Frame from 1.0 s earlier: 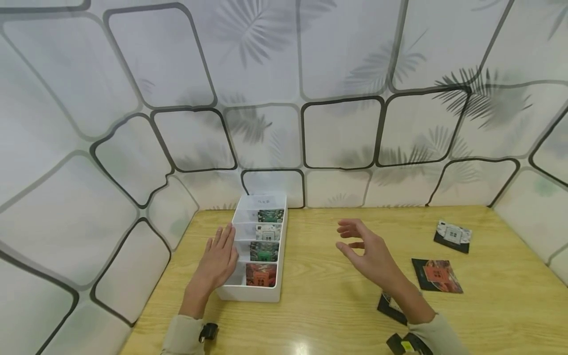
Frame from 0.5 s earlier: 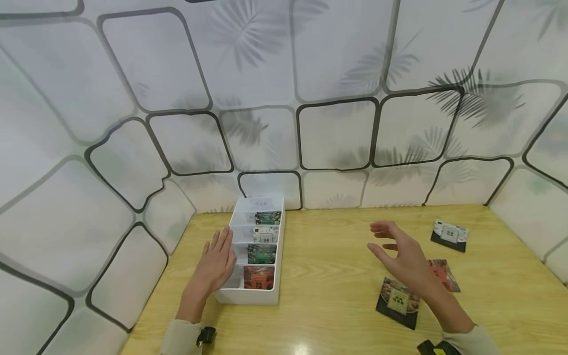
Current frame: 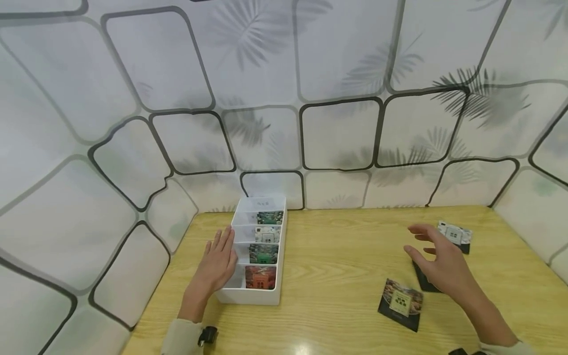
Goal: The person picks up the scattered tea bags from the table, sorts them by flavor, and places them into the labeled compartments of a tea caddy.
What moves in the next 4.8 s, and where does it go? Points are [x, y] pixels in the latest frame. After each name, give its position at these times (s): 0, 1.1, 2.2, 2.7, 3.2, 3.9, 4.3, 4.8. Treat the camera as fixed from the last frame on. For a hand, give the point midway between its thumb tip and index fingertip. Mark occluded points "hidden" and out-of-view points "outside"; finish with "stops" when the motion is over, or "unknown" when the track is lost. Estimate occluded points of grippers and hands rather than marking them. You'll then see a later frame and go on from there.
red and black tea bag packet: [429, 280] [435, 275] [436, 276] [440, 270] [440, 251] [428, 226] [428, 217] [426, 215]
right hand: [405, 237] [432, 268] [431, 269] [438, 262] [442, 249] [437, 225] [433, 213] [430, 210]

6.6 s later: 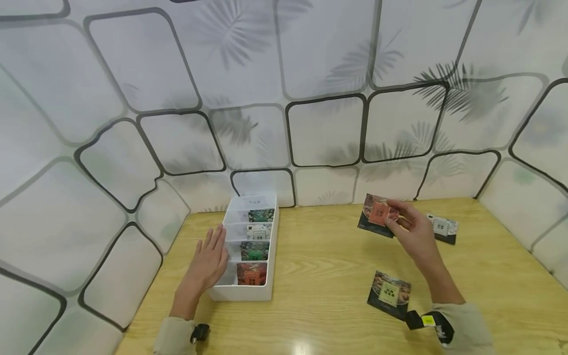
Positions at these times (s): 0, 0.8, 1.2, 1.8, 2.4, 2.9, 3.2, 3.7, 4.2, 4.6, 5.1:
red and black tea bag packet: [378, 216] [356, 220] [342, 217] [323, 213] [305, 213] [291, 222] [279, 230] [267, 237] [256, 247] [250, 254] [249, 261]
right hand: [386, 210] [364, 214] [352, 211] [333, 207] [316, 207] [302, 215] [288, 223] [276, 231] [265, 240] [257, 246] [255, 254]

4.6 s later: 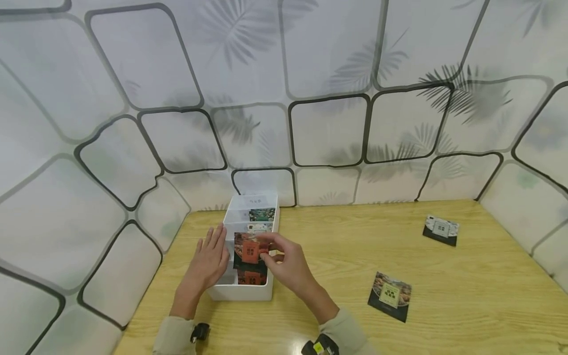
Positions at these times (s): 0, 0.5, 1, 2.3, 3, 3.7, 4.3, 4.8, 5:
red and black tea bag packet: [251, 253] [249, 261] [249, 272] [249, 279] stops
right hand: [258, 246] [256, 254] [256, 263] [300, 232] [354, 204] [395, 194] [424, 192] [441, 201] [445, 207]

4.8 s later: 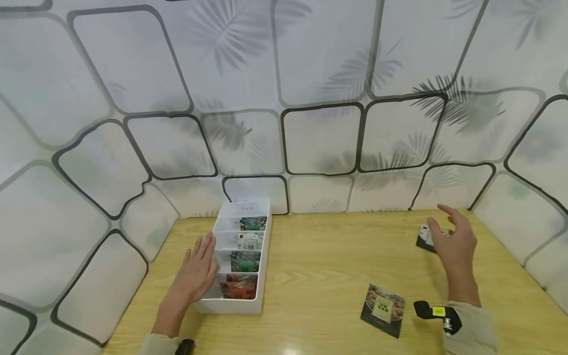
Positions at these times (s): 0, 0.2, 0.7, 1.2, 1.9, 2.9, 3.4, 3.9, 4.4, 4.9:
white and black tea bag packet: [432, 239] [432, 239] [432, 239] [432, 236] [435, 238] [446, 240] [441, 233] [432, 230] [426, 229] [417, 224]
right hand: [435, 211] [439, 216] [444, 228] [437, 231] [436, 239] [450, 237] [446, 232] [437, 229] [432, 225] [424, 220]

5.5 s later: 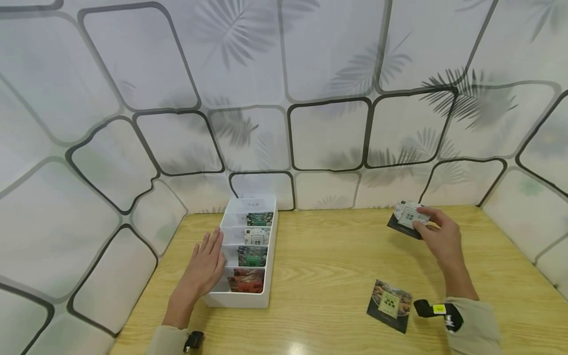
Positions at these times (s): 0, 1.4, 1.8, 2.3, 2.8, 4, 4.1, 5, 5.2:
white and black tea bag packet: [409, 219] [368, 223] [357, 225] [349, 228] [334, 228] [296, 223] [293, 222] [264, 215] [261, 217]
right hand: [415, 215] [374, 218] [364, 220] [355, 221] [340, 221] [302, 216] [300, 215] [273, 209] [269, 211]

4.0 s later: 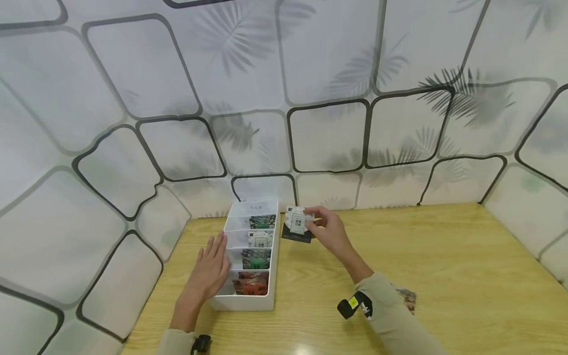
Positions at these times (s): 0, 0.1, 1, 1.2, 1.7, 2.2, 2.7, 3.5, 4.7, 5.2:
white and black tea bag packet: [298, 224] [296, 223] [267, 217] [263, 219] [258, 227] [258, 238] stops
right hand: [304, 218] [302, 217] [275, 211] [271, 213] [264, 222] [265, 228] [270, 227] [294, 234] [337, 257] [354, 270]

